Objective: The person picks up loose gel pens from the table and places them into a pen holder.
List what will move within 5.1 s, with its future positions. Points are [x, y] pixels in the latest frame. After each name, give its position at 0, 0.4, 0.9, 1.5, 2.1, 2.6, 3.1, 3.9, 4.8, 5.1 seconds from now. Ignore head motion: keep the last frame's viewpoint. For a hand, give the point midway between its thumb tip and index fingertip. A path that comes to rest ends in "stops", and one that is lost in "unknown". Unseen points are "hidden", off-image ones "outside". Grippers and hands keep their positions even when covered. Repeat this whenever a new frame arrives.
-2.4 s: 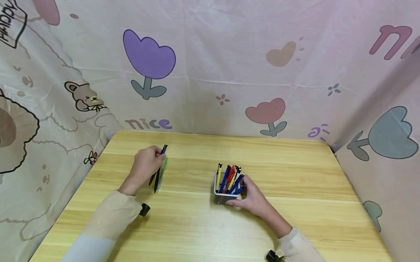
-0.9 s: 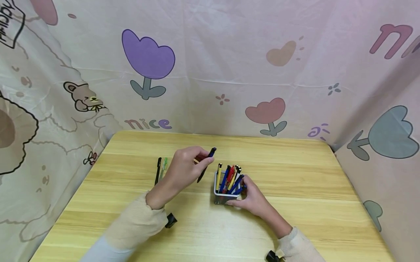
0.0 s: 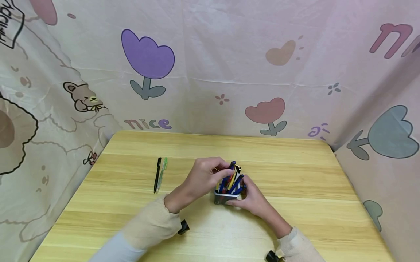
blue gel pen: [227, 178] [233, 186] [234, 188] [234, 188] [234, 187] hidden hidden hidden hidden hidden
left hand: [230, 173] [234, 180] [234, 186] [233, 186] [232, 183] [216, 162] [192, 150] [158, 154] [151, 168] [151, 168]

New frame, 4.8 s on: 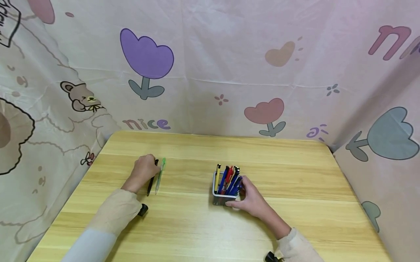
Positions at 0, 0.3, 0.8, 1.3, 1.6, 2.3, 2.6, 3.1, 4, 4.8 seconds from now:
black gel pen: [152, 178] [150, 178] [151, 173] [167, 162] [174, 165] [193, 160] [203, 165] [221, 176] [230, 185] [226, 184]
left hand: [149, 169] [150, 169] [154, 163] [171, 154] [179, 153] [198, 154] [208, 157] [225, 167] [232, 180] [227, 179]

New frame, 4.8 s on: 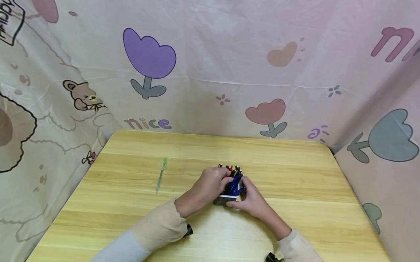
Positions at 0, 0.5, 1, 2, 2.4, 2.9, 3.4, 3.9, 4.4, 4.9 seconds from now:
green gel pen: [161, 175] [161, 175] [161, 175] [161, 175] [161, 175] [158, 177] [159, 175] [165, 172] [175, 168] [192, 167]
left hand: [228, 179] [228, 178] [211, 164] [162, 167] [157, 169] [157, 171] [159, 170] [166, 160] [178, 155] [197, 153]

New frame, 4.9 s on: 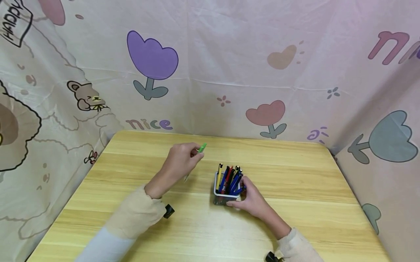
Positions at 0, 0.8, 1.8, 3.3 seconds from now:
green gel pen: [195, 162] [219, 160] [225, 181] [225, 183]
left hand: [198, 153] [219, 155] [224, 177] [223, 180]

